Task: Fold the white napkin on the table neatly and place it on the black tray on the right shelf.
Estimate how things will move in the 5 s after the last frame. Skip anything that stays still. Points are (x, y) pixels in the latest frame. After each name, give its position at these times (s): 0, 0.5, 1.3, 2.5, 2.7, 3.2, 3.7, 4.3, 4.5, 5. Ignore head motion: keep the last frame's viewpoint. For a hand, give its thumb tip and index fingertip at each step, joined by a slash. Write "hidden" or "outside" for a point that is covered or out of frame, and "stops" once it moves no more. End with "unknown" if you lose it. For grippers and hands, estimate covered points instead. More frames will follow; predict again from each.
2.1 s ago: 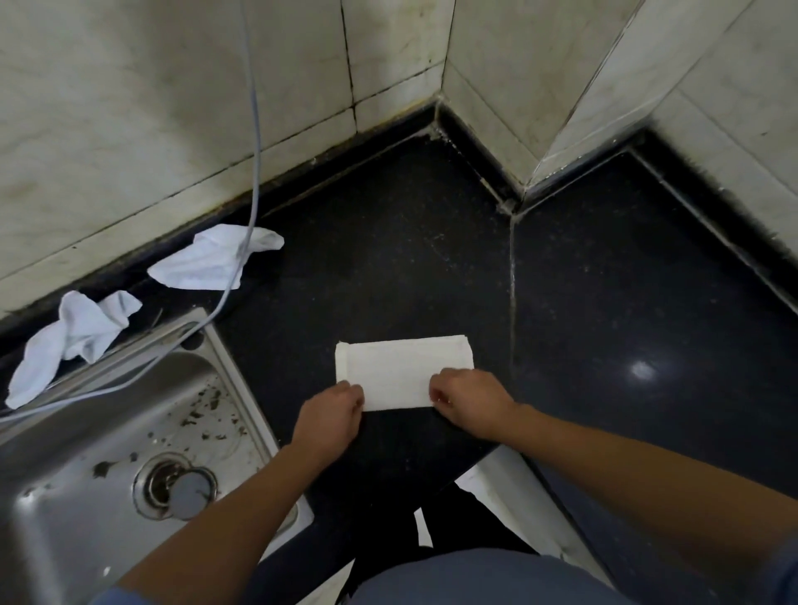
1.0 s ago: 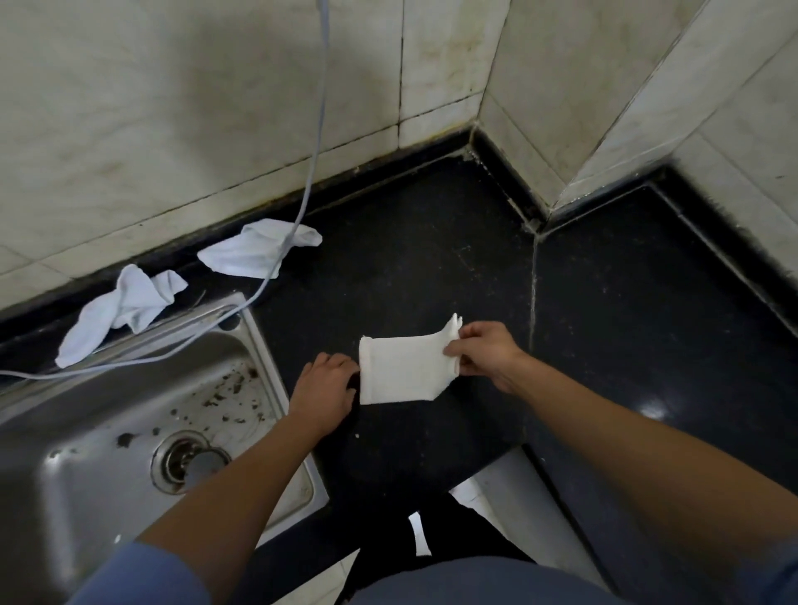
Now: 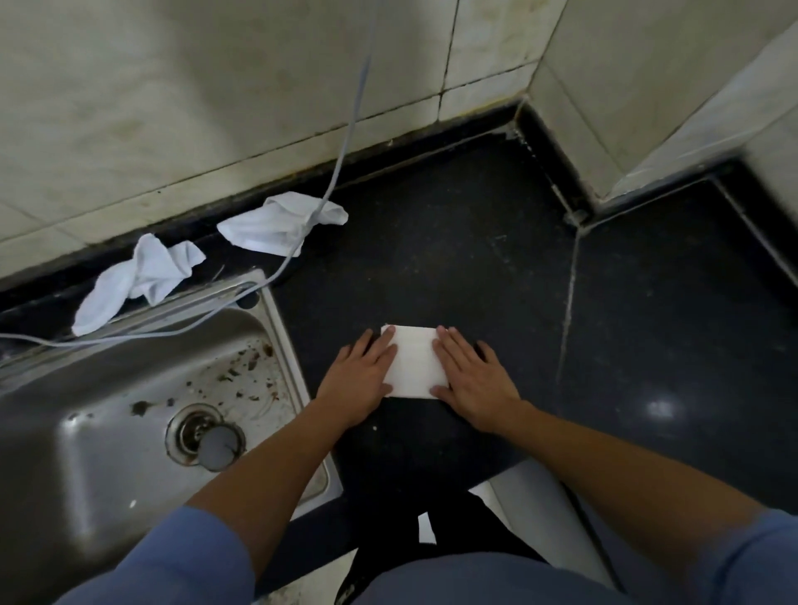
white napkin: (414, 362) (411, 367) (514, 447) outside hidden hidden hidden hidden hidden hidden
left hand: (391, 382)/(395, 339) (355, 409)/(347, 376) (390, 388)/(395, 364) outside outside unknown
right hand: (432, 382)/(439, 336) (407, 347)/(410, 321) (502, 403)/(514, 394) outside unknown

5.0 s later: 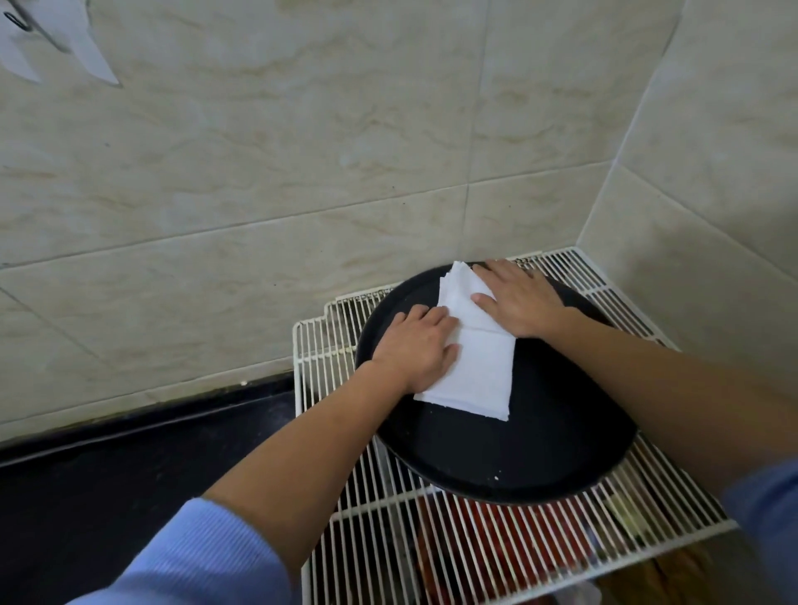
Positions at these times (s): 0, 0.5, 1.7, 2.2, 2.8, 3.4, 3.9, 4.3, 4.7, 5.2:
white napkin: (469, 298) (462, 320) hidden hidden hidden hidden hidden hidden hidden hidden
left hand: (458, 341)/(455, 315) (240, 413)/(240, 397) unknown
right hand: (476, 293)/(479, 264) (305, 322)/(311, 303) unknown

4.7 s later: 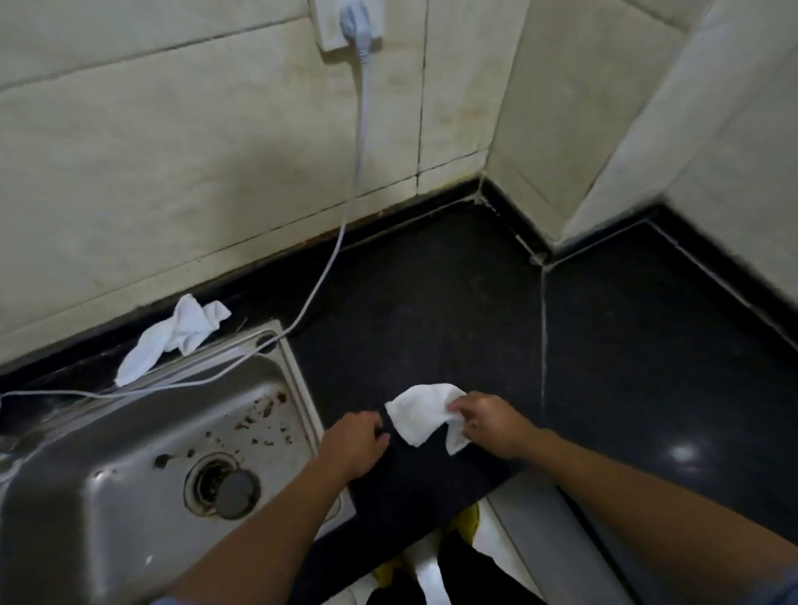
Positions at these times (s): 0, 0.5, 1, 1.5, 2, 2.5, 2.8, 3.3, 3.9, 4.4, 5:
white napkin: (426, 413) (441, 397) (456, 378) (448, 386) (441, 389) (445, 395) (447, 406) (447, 385) (443, 376) (443, 381) (413, 378)
left hand: (386, 431)/(378, 433) (404, 394)/(402, 400) (428, 370)/(399, 356) (407, 382)/(379, 369) (413, 446)/(409, 437) (451, 469)/(443, 452) (413, 470)/(416, 470) (385, 367)/(389, 364) (409, 388)/(409, 391) (388, 405)/(393, 388) (357, 398)/(361, 383)
right hand: (468, 425)/(449, 412) (479, 398)/(473, 387) (491, 379)/(491, 362) (496, 350)/(505, 342) (516, 459)/(509, 441) (512, 452)/(508, 447) (516, 464)/(515, 463) (499, 357)/(499, 356) (477, 401)/(477, 401) (493, 375)/(509, 366) (418, 369)/(425, 361)

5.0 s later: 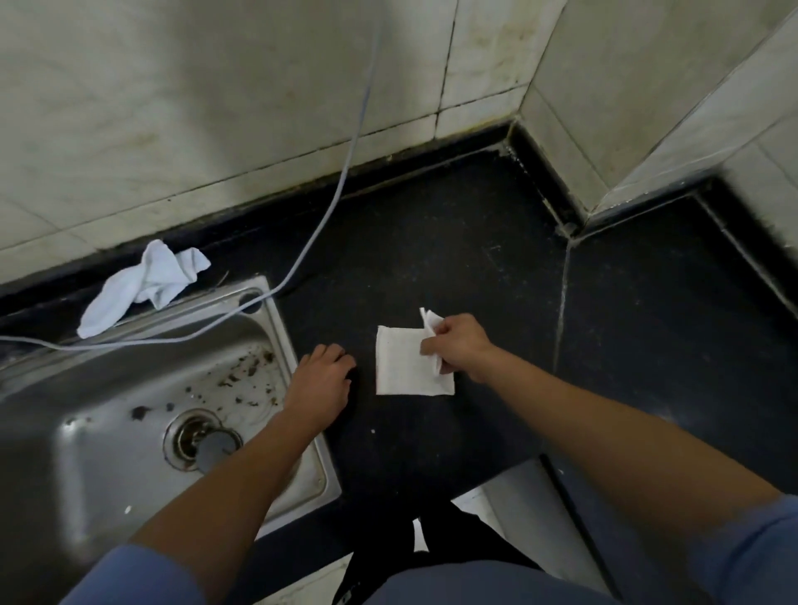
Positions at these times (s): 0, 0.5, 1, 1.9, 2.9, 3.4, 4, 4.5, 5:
white napkin: (414, 359) (401, 361) (412, 361) (449, 359) outside hidden hidden hidden hidden
left hand: (350, 375)/(356, 357) (362, 368)/(365, 346) (388, 378)/(390, 339) (344, 373)/(344, 351) outside outside unknown
right hand: (420, 350)/(429, 343) (406, 348)/(409, 339) (427, 375)/(430, 332) (435, 344)/(445, 338) outside unknown

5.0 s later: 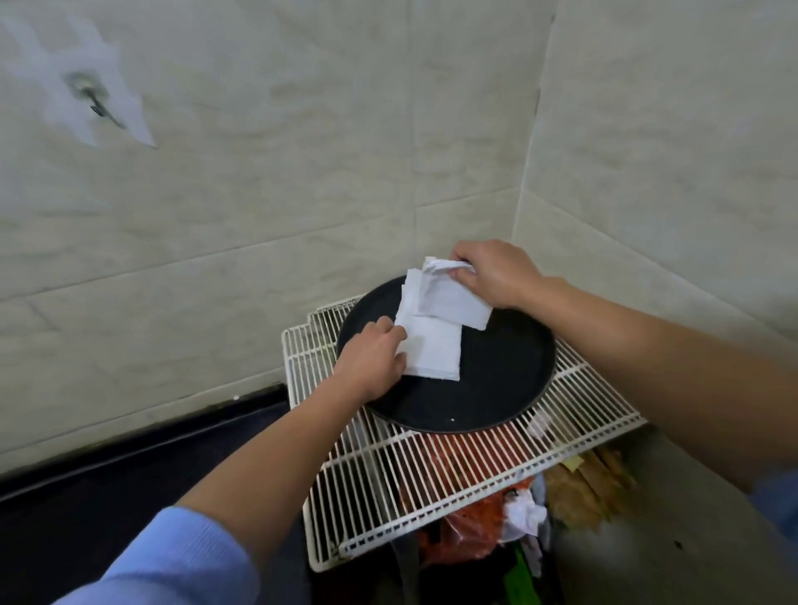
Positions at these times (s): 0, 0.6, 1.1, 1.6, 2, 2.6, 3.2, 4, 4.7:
white napkin: (453, 297) (434, 297) (423, 298) (423, 299) (423, 299) hidden hidden hidden hidden
left hand: (403, 353)/(402, 333) (413, 321)/(411, 313) (409, 329)/(408, 306) (314, 372)/(308, 354) outside unknown
right hand: (453, 267)/(461, 271) (424, 275)/(427, 273) (417, 297)/(410, 276) (340, 315)/(344, 308) outside unknown

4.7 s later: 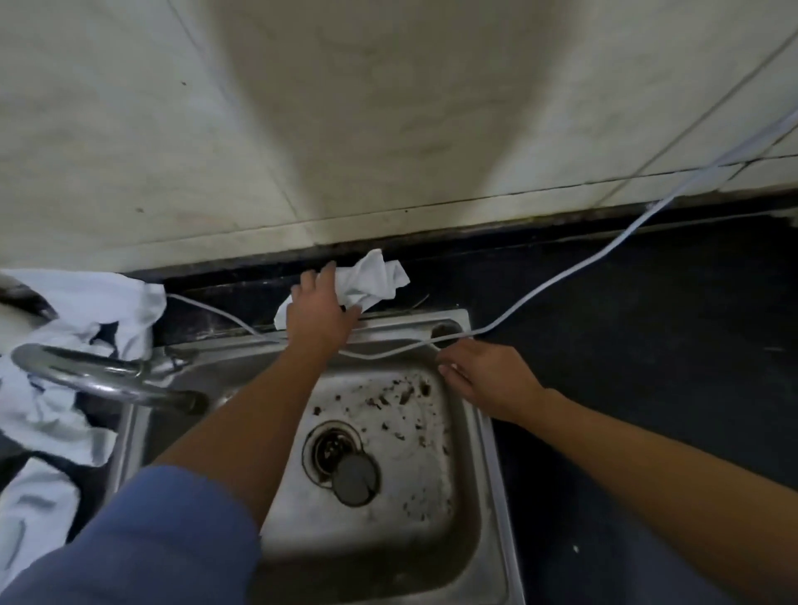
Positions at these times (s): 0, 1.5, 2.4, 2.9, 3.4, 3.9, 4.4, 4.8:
white napkin: (352, 286) (756, 573) (732, 532) (705, 493) (693, 484) (684, 499) (685, 513) (685, 540)
left hand: (358, 306)/(330, 266) (730, 575)/(725, 536) (635, 564)/(625, 533) (627, 431)/(620, 402) (668, 528)/(674, 527) outside/(610, 589) outside outside
right hand: (443, 367)/(441, 362) outside (767, 471)/(788, 491) (784, 470)/(789, 436) (745, 587)/(742, 560) (776, 586)/(779, 559) outside outside

